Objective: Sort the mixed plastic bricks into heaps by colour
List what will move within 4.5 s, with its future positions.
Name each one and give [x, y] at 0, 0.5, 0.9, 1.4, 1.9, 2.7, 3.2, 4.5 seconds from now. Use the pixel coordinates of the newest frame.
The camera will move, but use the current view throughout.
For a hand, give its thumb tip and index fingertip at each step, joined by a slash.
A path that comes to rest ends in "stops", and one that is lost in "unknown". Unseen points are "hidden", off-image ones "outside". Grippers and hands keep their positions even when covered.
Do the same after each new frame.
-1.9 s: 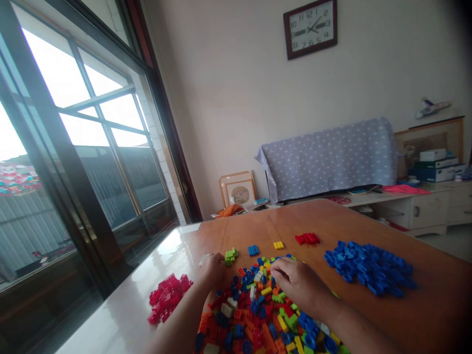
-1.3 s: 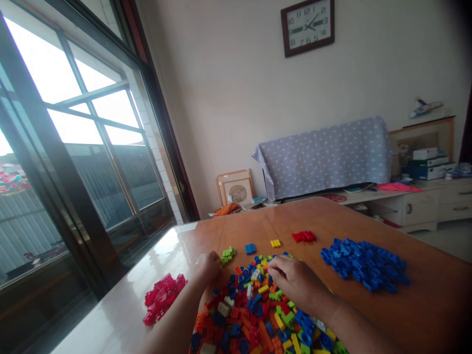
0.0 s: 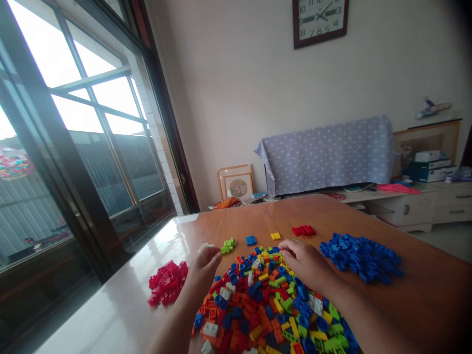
left hand: [223, 252]/[222, 254] [239, 281]/[240, 274] [258, 304]/[256, 275] [257, 301]/[258, 281] [254, 302]/[258, 283] [254, 303]/[257, 284] [254, 303]/[258, 285] [240, 274]/[241, 280]
right hand: [286, 252]/[280, 253] [294, 272]/[297, 270] [302, 307]/[289, 269] [293, 293]/[277, 277] [277, 279]/[266, 270] [276, 290]/[277, 289] [278, 285]/[277, 286] [278, 279]/[267, 276]

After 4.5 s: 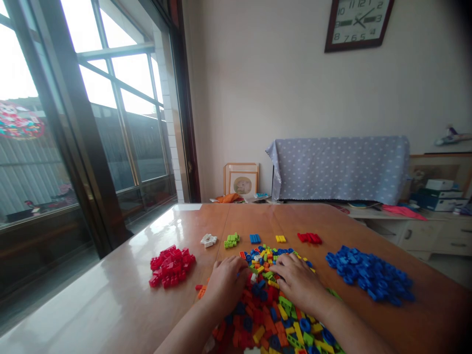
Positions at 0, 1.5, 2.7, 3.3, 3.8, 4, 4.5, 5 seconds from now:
lime green brick: hidden hidden hidden [242, 237] [231, 239] stops
left hand: [248, 270]/[248, 275] [226, 240]/[223, 243] [267, 255]/[262, 258] [246, 246]/[244, 245] [230, 239]/[229, 239] [229, 239]/[227, 239] [228, 245]/[227, 239] [230, 233]/[226, 230]
right hand: [284, 280]/[273, 276] [290, 269]/[276, 263] [287, 270]/[281, 269] [282, 265]/[276, 262] [283, 263]/[278, 263] [283, 263]/[278, 264] [283, 264]/[279, 265] [290, 259]/[284, 260]

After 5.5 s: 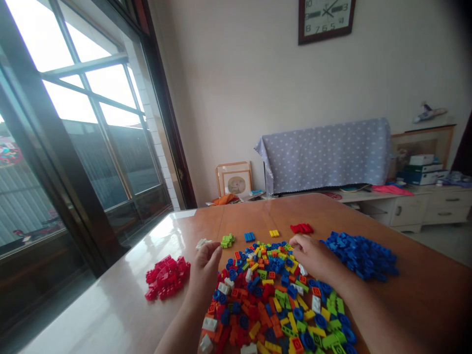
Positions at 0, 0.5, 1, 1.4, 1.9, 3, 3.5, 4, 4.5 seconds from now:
left hand: [224, 248]/[222, 247] [226, 250]/[225, 251] [231, 254]/[231, 254] [233, 256]/[233, 255] [252, 274]/[255, 277] [265, 301]/[269, 291] [264, 295]/[268, 293] [255, 287]/[258, 286] [250, 279]/[252, 278]
right hand: [297, 250]/[291, 248] [288, 266]/[284, 265] [294, 258]/[291, 262] [316, 259]/[319, 264] [297, 269]/[295, 272] [289, 283]/[285, 276] [311, 266]/[313, 269] [297, 253]/[299, 258] [318, 284]/[328, 280]

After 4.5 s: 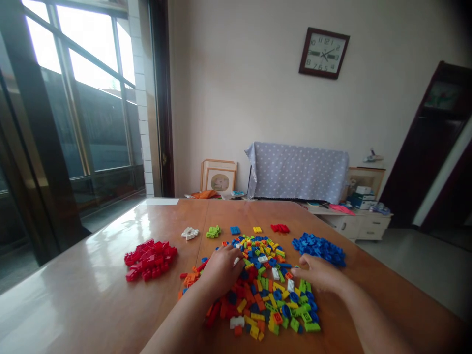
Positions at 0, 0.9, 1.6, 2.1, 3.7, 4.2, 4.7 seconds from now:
left hand: [244, 261]/[244, 261] [241, 263]/[240, 266] [240, 262]/[238, 266] [240, 261]/[236, 265] stops

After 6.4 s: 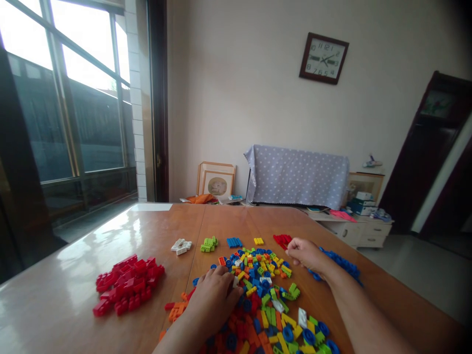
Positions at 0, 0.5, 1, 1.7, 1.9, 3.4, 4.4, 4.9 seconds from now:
small red brick: [288, 250] [282, 234] [279, 233] hidden hidden hidden hidden hidden
right hand: [288, 252]/[290, 254] [284, 239]/[287, 241] [281, 238]/[283, 238] [261, 234]/[261, 238] [242, 247]/[241, 250] [249, 258]/[252, 267] [265, 215]/[261, 221] [264, 241]/[264, 243]

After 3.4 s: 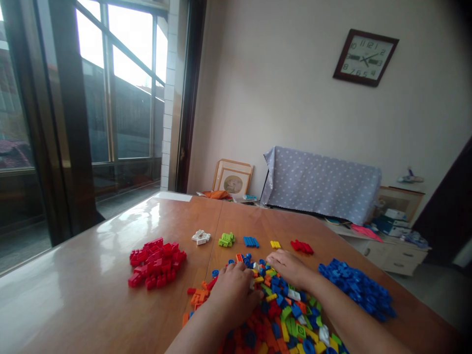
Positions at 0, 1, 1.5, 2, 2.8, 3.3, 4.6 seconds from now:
left hand: [262, 294]/[254, 291] [261, 291]/[253, 290] [261, 289]/[254, 288] [261, 291]/[253, 291] [270, 297]/[266, 288] [285, 329]/[280, 304] [275, 308]/[279, 295]
right hand: [269, 259]/[269, 268] [291, 218]/[284, 224] [285, 244]/[284, 247] [291, 269]/[289, 272] [309, 273]/[305, 275] [320, 283]/[324, 288] [344, 265]/[342, 264]

